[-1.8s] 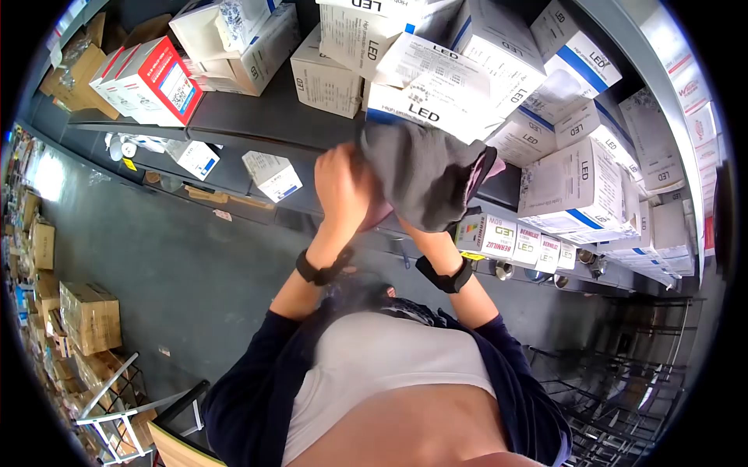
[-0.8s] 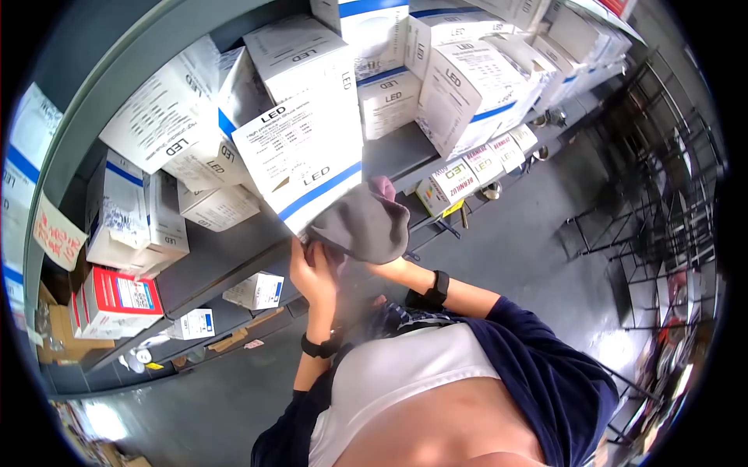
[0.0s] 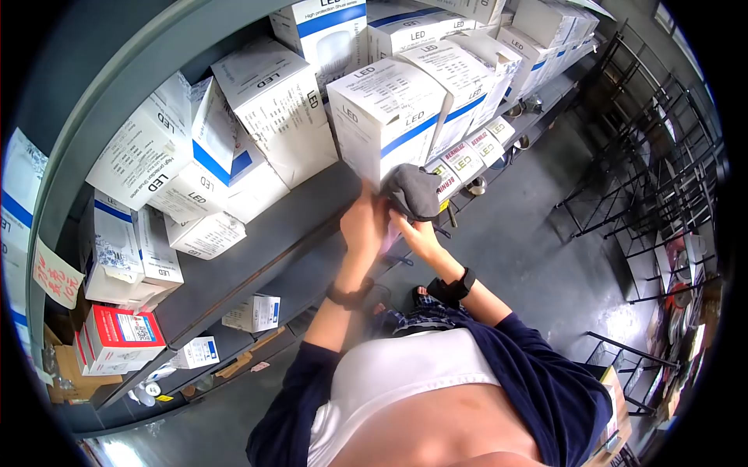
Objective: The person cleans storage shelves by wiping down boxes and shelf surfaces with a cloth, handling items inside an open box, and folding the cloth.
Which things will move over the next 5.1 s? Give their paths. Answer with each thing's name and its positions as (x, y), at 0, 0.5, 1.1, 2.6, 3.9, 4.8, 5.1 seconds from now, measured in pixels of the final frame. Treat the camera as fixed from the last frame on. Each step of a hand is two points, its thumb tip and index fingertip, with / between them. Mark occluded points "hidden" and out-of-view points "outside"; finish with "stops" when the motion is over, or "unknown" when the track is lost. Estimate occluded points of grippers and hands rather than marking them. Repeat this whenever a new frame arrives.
gray and purple cleaning cloth: (410, 196) (418, 197) (451, 163) (487, 206) (540, 88) (529, 86) (540, 74)
white LED bulb box with blue stripe: (386, 119) (390, 117) (434, 93) (443, 79) stops
left hand: (383, 201)/(364, 179) (387, 198)/(365, 177) (422, 168)/(403, 152) (480, 219)/(472, 218) (535, 111)/(528, 107) (534, 106)/(526, 100) (539, 89)/(531, 83)
right hand: (392, 217)/(395, 193) (403, 210)/(410, 187) (435, 174)/(444, 153) (475, 208)/(477, 204) (543, 101)/(540, 85) (535, 93)/(528, 79) (533, 79)/(530, 65)

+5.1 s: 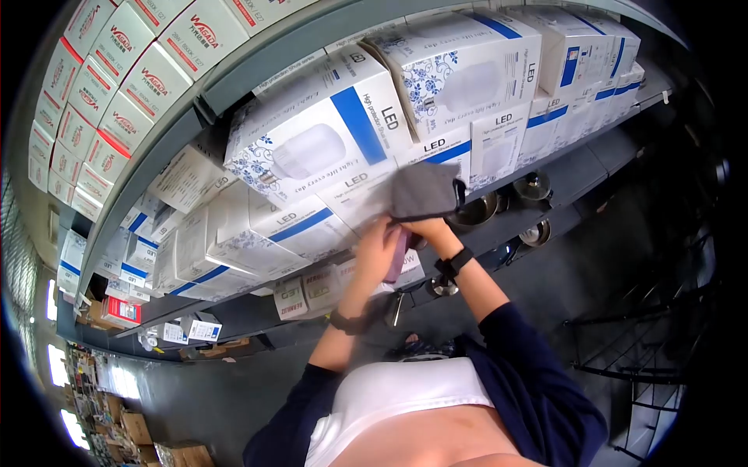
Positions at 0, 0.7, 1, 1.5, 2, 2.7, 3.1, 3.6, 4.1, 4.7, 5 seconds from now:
gray and purple cleaning cloth: (421, 196) (437, 171) (437, 153) (440, 168) (418, 174) (336, 173) (389, 202) (343, 244) (406, 203) (503, 199) (566, 178)
left hand: (395, 230)/(386, 218) (317, 187)/(250, 175) (320, 186)/(252, 175) unknown
right hand: (387, 212)/(390, 185) (402, 182)/(422, 149) (406, 173)/(419, 142) (411, 183)/(419, 161) (393, 196)/(391, 165) (320, 200)/(308, 173) (361, 222)/(348, 202) (331, 252)/(326, 229) (393, 209)/(396, 187) (499, 203)/(499, 190) (552, 181)/(556, 173)

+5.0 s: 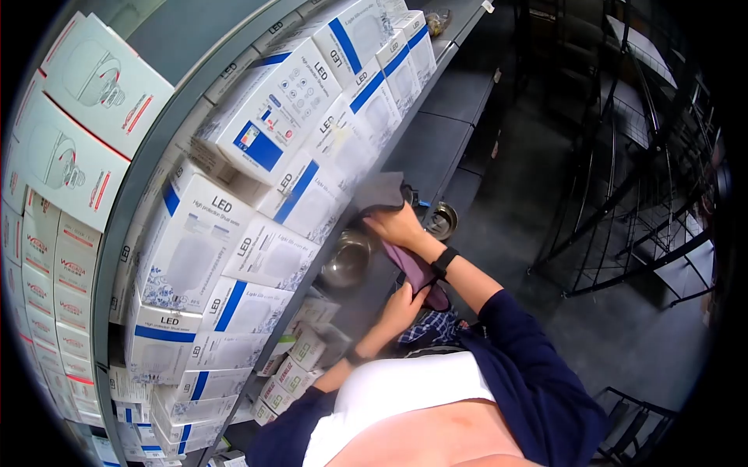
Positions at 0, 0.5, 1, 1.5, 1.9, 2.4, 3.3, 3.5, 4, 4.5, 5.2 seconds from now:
gray and purple cleaning cloth: (383, 204) (394, 121) (397, 117) (386, 109) (432, 99) (421, 114) (442, 84) (446, 80) (431, 91) (438, 37) (429, 19)
left hand: (427, 290)/(413, 295) (437, 201)/(434, 198) (429, 172)/(426, 172) (430, 156)/(425, 166) (473, 133)/(469, 136) (473, 141)/(471, 146) (460, 124)/(454, 123) (457, 124)/(451, 123) (437, 140)/(436, 136) (438, 122)/(435, 119) (438, 63)/(432, 51)
right hand: (368, 222)/(369, 209) (373, 149)/(374, 128) (376, 134)/(372, 114) (367, 114)/(362, 94) (432, 106)/(421, 96) (432, 117)/(416, 109) (431, 69)/(426, 75) (445, 52)/(435, 55) (400, 106)/(392, 84) (412, 34)/(407, 20) (437, 14)/(420, 15)

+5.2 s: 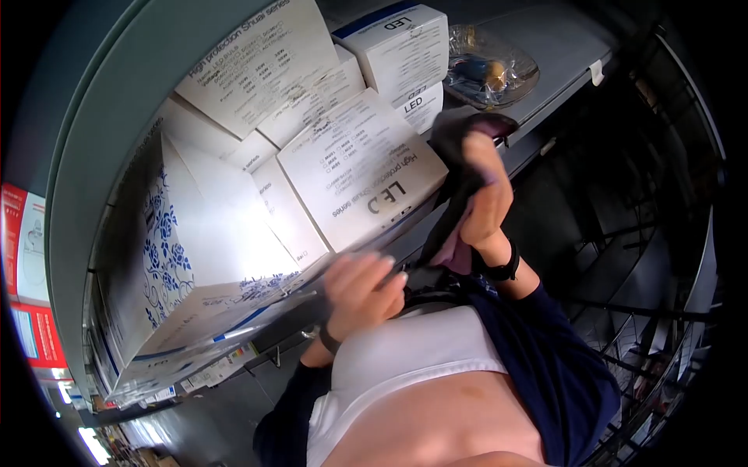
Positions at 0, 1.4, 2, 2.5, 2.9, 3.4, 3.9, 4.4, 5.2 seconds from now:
gray and purple cleaning cloth: (462, 175) (523, 207) (453, 175) (471, 163) (447, 182) (430, 232) (328, 312) (262, 354) (209, 379)
left hand: (405, 287)/(403, 276) (487, 244)/(483, 214) (455, 218)/(458, 207) (470, 208)/(466, 199) (443, 228)/(439, 221) (423, 265)/(417, 257) (320, 341)/(313, 333) (278, 378)/(275, 373) (227, 395)/(224, 389)
right hand: (486, 181)/(454, 141) (560, 187)/(533, 166) (434, 179)/(425, 166) (455, 151)/(449, 140) (443, 167)/(435, 157) (417, 237)/(429, 203) (310, 311)/(318, 282) (256, 364)/(238, 346) (214, 387)/(195, 374)

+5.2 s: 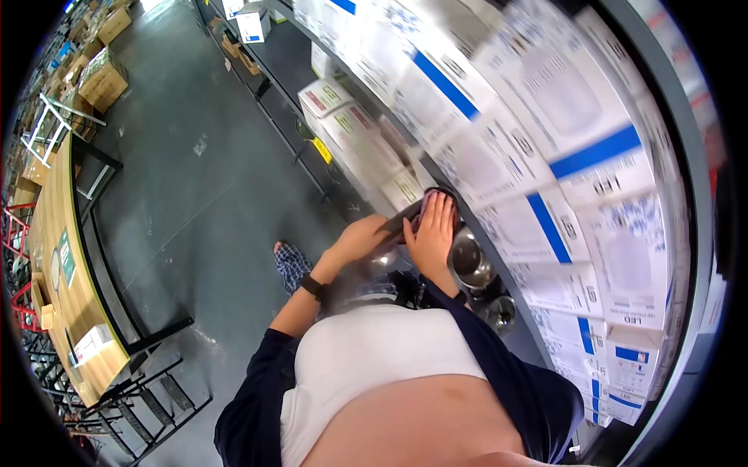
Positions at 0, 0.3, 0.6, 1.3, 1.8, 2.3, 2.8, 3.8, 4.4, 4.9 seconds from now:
gray and purple cleaning cloth: (418, 212) (341, 164) (276, 106) (270, 30) outside outside (253, 13) (277, 28) (282, 33) (269, 12)
left hand: (385, 236)/(387, 224) (318, 182)/(322, 176) (254, 131)/(257, 126) (262, 49)/(262, 49) outside/(248, 6) (233, 3)/(234, 9) (252, 20)/(259, 20) (263, 53)/(268, 54) (273, 38)/(280, 36) (250, 32)/(260, 31)
right hand: (405, 221)/(435, 195) (341, 164)/(365, 137) (273, 111)/(296, 84) (269, 25)/(273, 11) outside outside outside (272, 4)/outside (299, 10)/(317, 8) outside

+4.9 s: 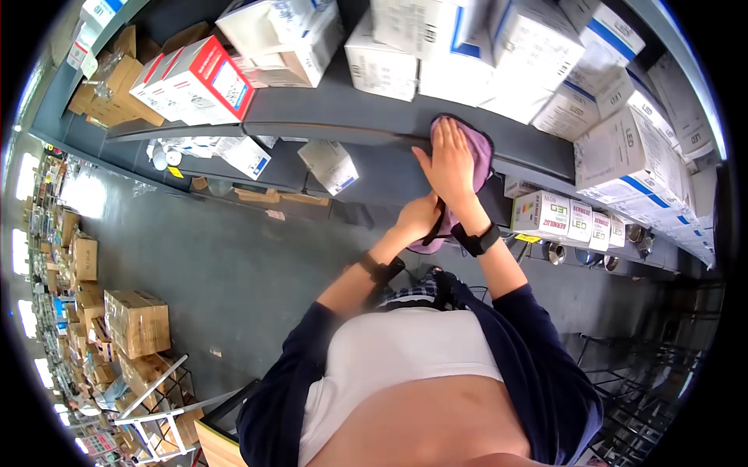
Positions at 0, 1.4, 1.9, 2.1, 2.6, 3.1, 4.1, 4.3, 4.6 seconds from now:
gray and purple cleaning cloth: (460, 169) (337, 140) (288, 141) (287, 163) (295, 141) (270, 175) (198, 209) (186, 230) (183, 194)
left hand: (436, 206)/(436, 192) (329, 174)/(327, 173) (285, 172)/(286, 169) (293, 195)/(293, 187) (298, 178)/(295, 170) (268, 196)/(268, 191) (176, 211)/(173, 202) (172, 201)/(170, 191) (175, 188)/(174, 171)
right hand: (417, 149)/(442, 123) (306, 121)/(321, 97) (259, 124)/(261, 104) (258, 157)/(255, 143) (292, 112)/(300, 95) (257, 149)/(253, 132) (207, 186)/(220, 167) (186, 231)/(193, 214) (176, 183)/(182, 179)

